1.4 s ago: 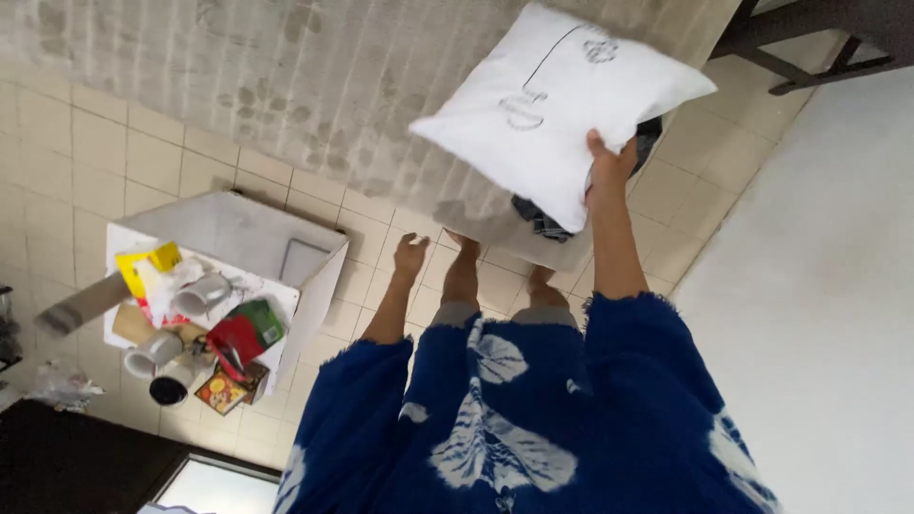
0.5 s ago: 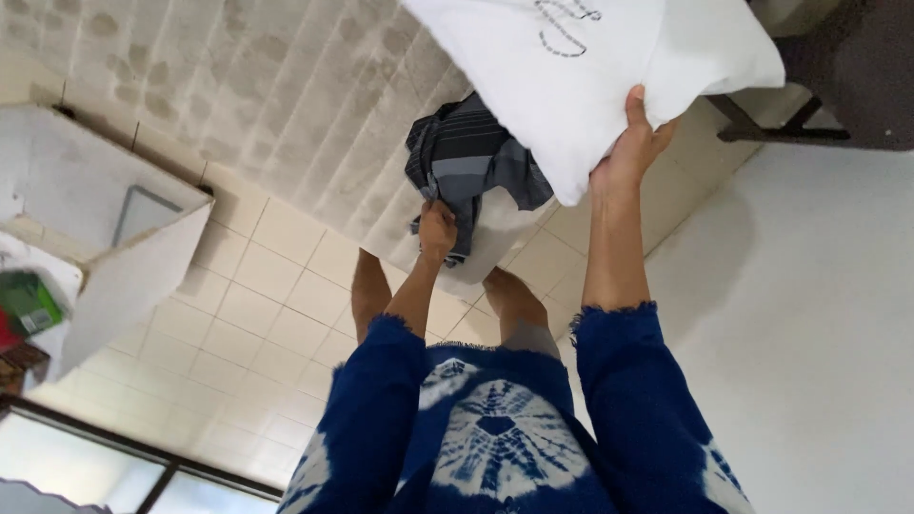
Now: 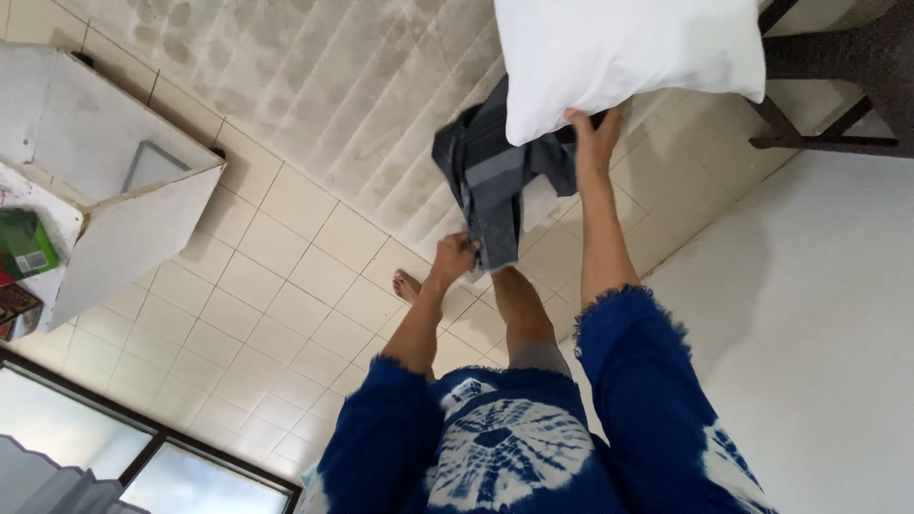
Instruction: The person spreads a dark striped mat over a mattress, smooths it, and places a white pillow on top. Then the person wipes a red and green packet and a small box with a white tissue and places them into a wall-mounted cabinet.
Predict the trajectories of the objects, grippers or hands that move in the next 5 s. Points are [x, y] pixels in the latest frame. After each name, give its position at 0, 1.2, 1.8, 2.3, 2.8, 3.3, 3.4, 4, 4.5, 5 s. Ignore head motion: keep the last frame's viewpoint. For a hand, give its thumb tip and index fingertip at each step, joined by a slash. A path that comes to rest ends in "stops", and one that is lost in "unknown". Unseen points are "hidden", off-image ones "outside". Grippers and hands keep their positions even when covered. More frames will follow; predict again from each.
white pillow with stitched face: [626, 46] [602, 71] stops
dark grey striped cloth mat: [493, 171] outside outside outside [34, 433] outside outside outside outside outside
left hand: [476, 241]/[476, 250] outside outside outside outside outside outside outside outside outside
right hand: [563, 92]/[616, 82] outside outside outside [192, 408]/[220, 405] [193, 253]/[173, 221] [126, 234]/[86, 202] outside outside [311, 46]/[355, 59]

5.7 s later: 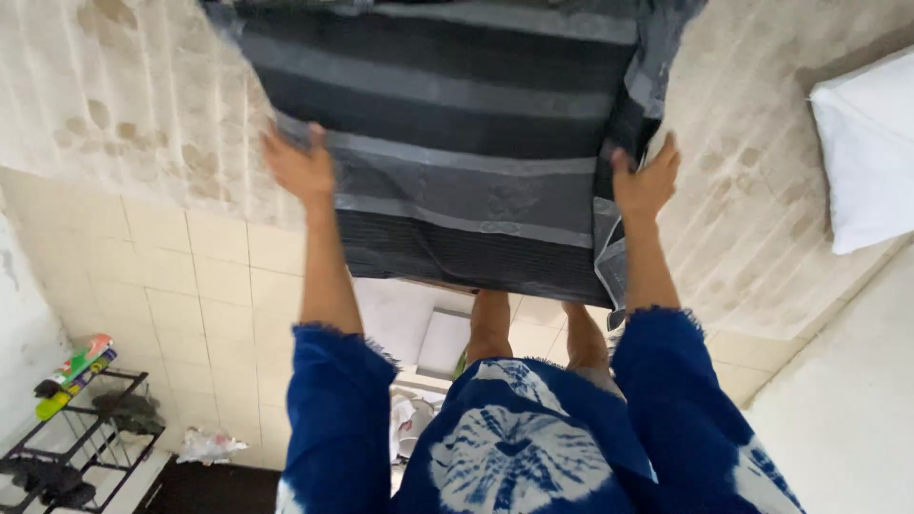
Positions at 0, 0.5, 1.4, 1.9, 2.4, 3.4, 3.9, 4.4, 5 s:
dark grey striped cloth mat: [464, 143] [460, 143] [450, 122] [470, 142] [518, 184] [509, 199] [470, 163] [469, 154] [511, 148]
left hand: [315, 126]/[267, 125] [345, 203]/[340, 207] [372, 211]/[361, 219] [501, 252]/[475, 254] [551, 271]/[541, 264] [589, 292]/[568, 284] [577, 223]/[572, 213] [597, 217]/[565, 223] [658, 233]/[653, 230]
right hand: [619, 153]/[673, 132] [601, 216]/[639, 206] [601, 199]/[607, 191] [589, 249]/[589, 228] [580, 255]/[565, 228] [646, 181]/[644, 177] [629, 83]/[632, 86] [636, 258]/[641, 251] [740, 47]/[759, 47]

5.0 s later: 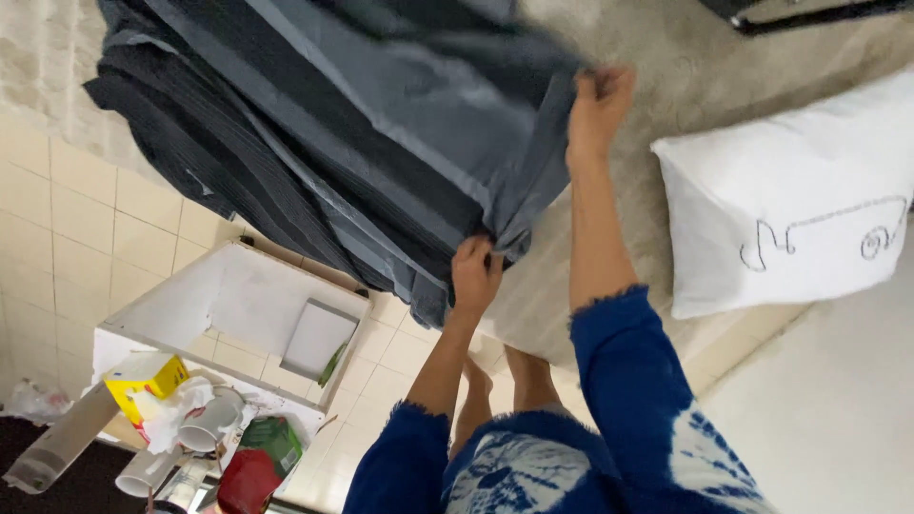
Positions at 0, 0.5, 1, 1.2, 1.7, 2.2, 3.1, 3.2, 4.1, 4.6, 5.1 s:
dark grey striped cloth mat: [343, 121] [410, 117] [406, 108] [409, 104] [426, 106] [457, 105] [399, 209] [404, 224] [437, 349] [283, 407] [283, 407]
left hand: [496, 254]/[492, 250] [556, 263]/[551, 241] [478, 270]/[468, 251] [427, 257]/[429, 255] [489, 242]/[488, 215] [509, 259]/[507, 237] [456, 315]/[451, 307] [439, 316]/[417, 317] [470, 328]/[477, 336] [466, 463]/[463, 451] outside
right hand: [584, 78]/[597, 81] [642, 130]/[677, 129] [586, 153]/[622, 145] [599, 146]/[632, 134] [640, 127]/[686, 86] [701, 78]/[739, 58] [482, 296]/[490, 295] [478, 302]/[487, 300] [521, 325]/[525, 310] [547, 399]/[552, 392] [537, 444]/[543, 440]

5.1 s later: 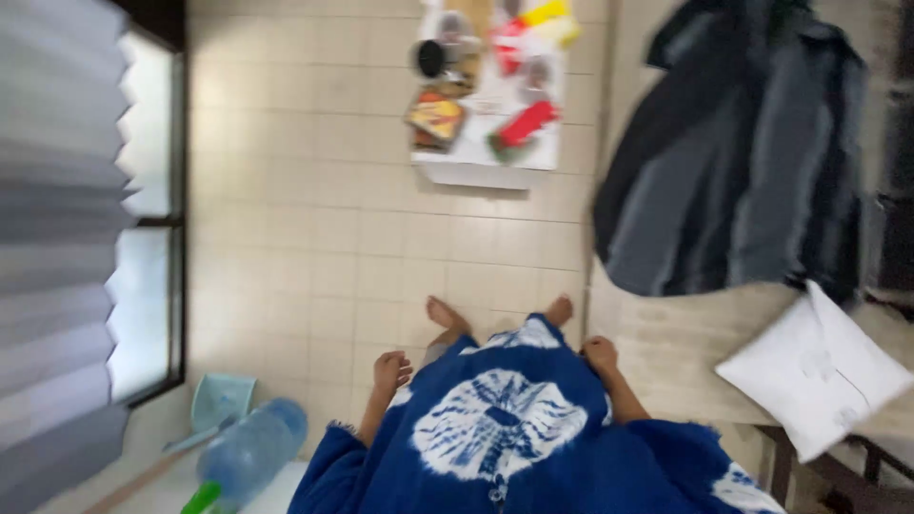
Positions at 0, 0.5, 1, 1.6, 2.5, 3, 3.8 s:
dark grey striped cloth mat: [743, 164] [743, 164] [743, 164] [743, 164] [743, 164] [743, 164] [631, 82]
left hand: [404, 352]/[404, 349] [299, 303]/[304, 303] [191, 203]/[201, 212] outside outside outside [631, 1]/[630, 0]
right hand: [582, 344]/[579, 349] [490, 285]/[497, 284] [383, 142]/[390, 148] [370, 113]/[374, 120] [363, 22]/[365, 29] outside outside

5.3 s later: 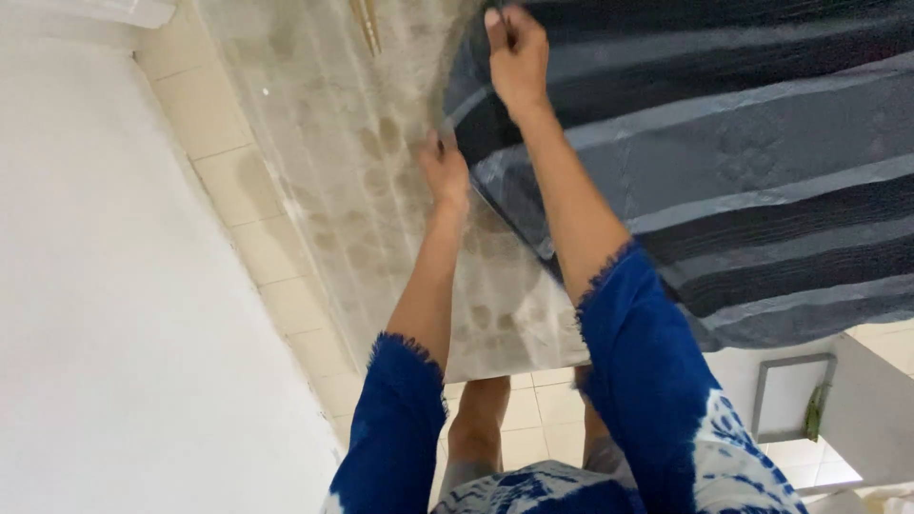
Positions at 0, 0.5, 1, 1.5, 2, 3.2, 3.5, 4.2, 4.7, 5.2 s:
dark grey striped cloth mat: [714, 157] [689, 154] [684, 184] [634, 230] [570, 237] [684, 136] stops
left hand: [444, 129]/[459, 131] [508, 195]/[503, 190] [545, 241]/[521, 239] [561, 338]/[538, 326] [508, 337]/[497, 334] [446, 480]/[438, 465] outside/[559, 493] [664, 432]/[649, 418] outside outside
right hand: [492, 12]/[508, 45] [443, 76]/[470, 62] [553, 298]/[591, 281] [550, 363]/[552, 361] [541, 393]/[545, 383] [658, 494]/[653, 482] [765, 463]/[751, 449] outside outside outside

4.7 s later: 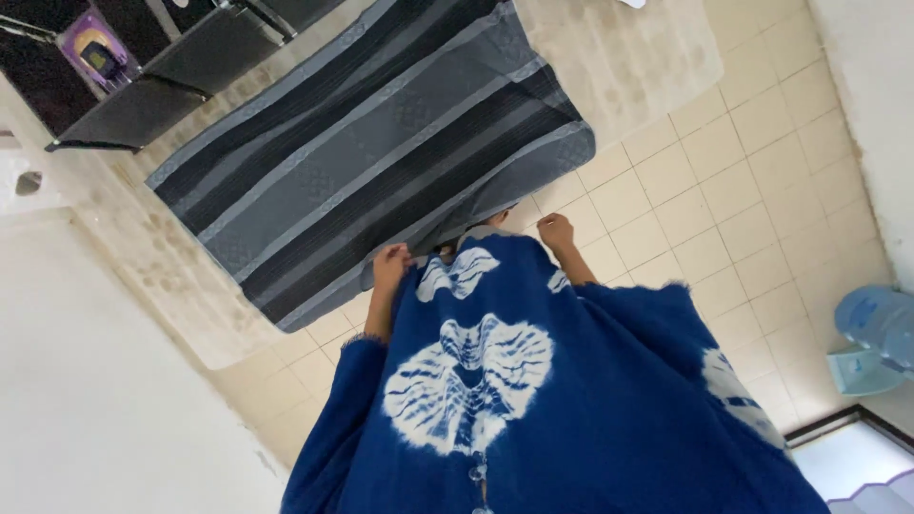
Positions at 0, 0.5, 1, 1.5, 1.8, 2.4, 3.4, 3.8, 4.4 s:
white pillow with stitched face: [631, 3] [631, 3] [631, 3] outside outside outside stops
dark grey striped cloth mat: [371, 157] [371, 157] [371, 157] [371, 157] [371, 157] [421, 138] [421, 123] [428, 135] [499, 103]
left hand: [406, 247]/[406, 245] [456, 224]/[457, 221] [570, 165]/[566, 164] [589, 40]/[579, 46] outside [579, 107]/[559, 117] [589, 94]/[587, 101] [578, 142]/[578, 144] [586, 180]/[587, 180]
right hand: [540, 222]/[538, 224] [603, 151]/[601, 151] [669, 68]/[664, 73] outside outside outside outside outside [549, 78]/[529, 59]

